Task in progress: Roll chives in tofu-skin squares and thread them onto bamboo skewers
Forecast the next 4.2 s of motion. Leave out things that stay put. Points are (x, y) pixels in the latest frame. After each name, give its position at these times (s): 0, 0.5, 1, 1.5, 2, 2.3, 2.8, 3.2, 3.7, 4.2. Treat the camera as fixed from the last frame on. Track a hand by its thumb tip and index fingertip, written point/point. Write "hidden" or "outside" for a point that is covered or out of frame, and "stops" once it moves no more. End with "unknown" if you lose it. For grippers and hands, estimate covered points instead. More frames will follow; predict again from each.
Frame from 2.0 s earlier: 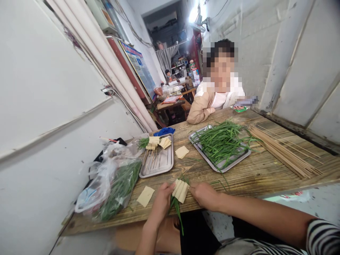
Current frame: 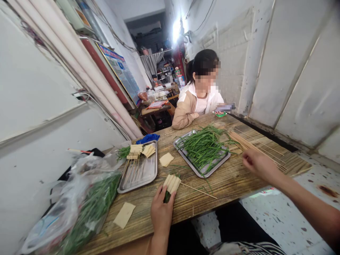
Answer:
bamboo skewer: (241, 145) (204, 193) (208, 194) (196, 198) stops
right hand: (244, 160)/(243, 160) (234, 208)/(220, 198) (236, 204)/(229, 207) (232, 217)/(209, 202) (232, 217)/(210, 203) (233, 218)/(211, 204) stops

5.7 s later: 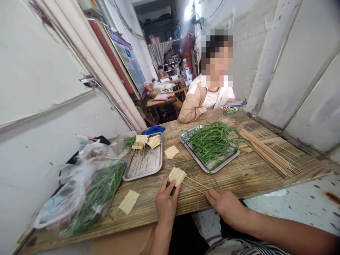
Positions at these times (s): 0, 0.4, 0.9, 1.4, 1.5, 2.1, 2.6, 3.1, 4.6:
bamboo skewer: (195, 189) (193, 189) (192, 188) (189, 187) (189, 187) (187, 186) (186, 185) (184, 184) (191, 186)
left hand: (178, 186)/(176, 181) (178, 185)/(176, 181) (177, 185)/(176, 181) (177, 185)/(176, 180) (177, 185)/(176, 180) (177, 184)/(176, 180) (176, 184)/(176, 180) (176, 184)/(176, 180) (175, 183)/(170, 174)
right hand: (215, 201)/(206, 196) (215, 203)/(205, 197) (212, 200)/(205, 198) (206, 197)/(201, 196) (205, 196)/(200, 196) (202, 194)/(197, 194) (201, 193)/(195, 193) (198, 190)/(193, 191) (200, 189)/(200, 186)

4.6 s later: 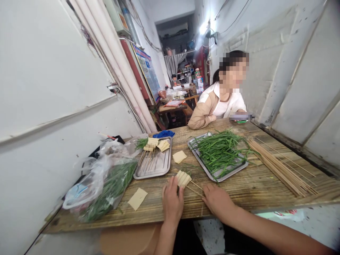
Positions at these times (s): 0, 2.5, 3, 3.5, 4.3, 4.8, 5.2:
row of tofu-skin chive rolls: (183, 179) (153, 143) stops
small bunch of chives: hidden hidden hidden (209, 152) (209, 152) (201, 155) (196, 162)
right hand: (205, 196)/(205, 193) (213, 151)/(213, 151) (216, 151)/(213, 150) (218, 150)/(216, 152) (224, 152)/(222, 153) (211, 157)/(208, 151) (200, 164)/(204, 163)

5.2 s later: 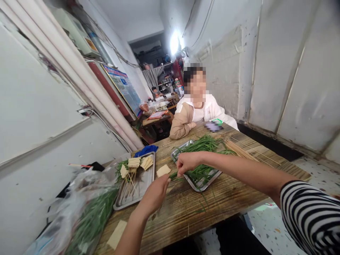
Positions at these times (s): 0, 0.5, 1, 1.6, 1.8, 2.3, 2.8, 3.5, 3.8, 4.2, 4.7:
small bunch of chives: (174, 175) (172, 179) (171, 184) (168, 185) (170, 187) (168, 191) (169, 201) (164, 186) (160, 190) (151, 195) hidden
left hand: (171, 178)/(174, 179) (168, 180)/(171, 173) (171, 183)/(174, 177) (172, 184)/(174, 177) (174, 184)/(177, 180) (171, 186)/(174, 191) (176, 197)/(170, 204) (158, 192)/(162, 197) (157, 190)/(163, 186) (152, 196)/(161, 195) unknown
right hand: (179, 176)/(183, 175) (164, 175)/(167, 177) (163, 179)/(166, 182) (164, 178)/(167, 181) (165, 176)/(168, 180) (167, 178)/(170, 181) (175, 196)/(173, 194) (173, 185)/(175, 189) (166, 194)/(165, 202) (162, 207)/(156, 203) (165, 172)/(167, 173)

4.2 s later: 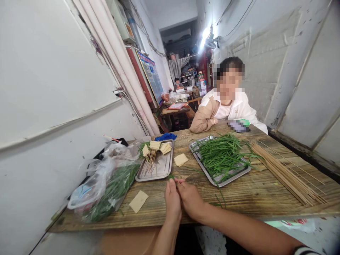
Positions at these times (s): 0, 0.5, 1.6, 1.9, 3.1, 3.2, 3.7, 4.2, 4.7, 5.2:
small bunch of chives: (171, 178) hidden (156, 191) (155, 190) (180, 196) (180, 197) (180, 198) (180, 194) (171, 188) hidden
tofu-skin square: (181, 159) (179, 161) (180, 160) (176, 161) (180, 188) stops
right hand: (179, 191)/(174, 186) (183, 161)/(184, 163) (182, 154)/(181, 156) (179, 164)/(179, 166) (184, 196)/(182, 194) (184, 198)/(183, 196) (184, 202)/(185, 199) (184, 197)/(186, 197) (183, 199)/(185, 198) (183, 197)/(182, 198)

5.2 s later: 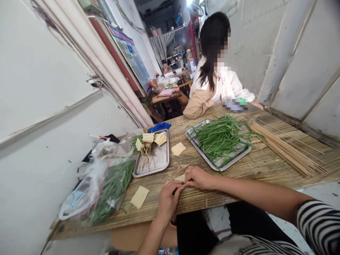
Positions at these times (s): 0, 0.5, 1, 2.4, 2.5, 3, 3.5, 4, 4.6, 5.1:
left hand: (182, 186)/(184, 187) (182, 188)/(186, 186) (182, 186)/(185, 187) (180, 188)/(183, 187) (180, 188)/(183, 187) (180, 189)/(184, 189) (177, 188)/(180, 187) (180, 192)/(182, 186) (179, 188)/(181, 182) (179, 184)/(180, 182)

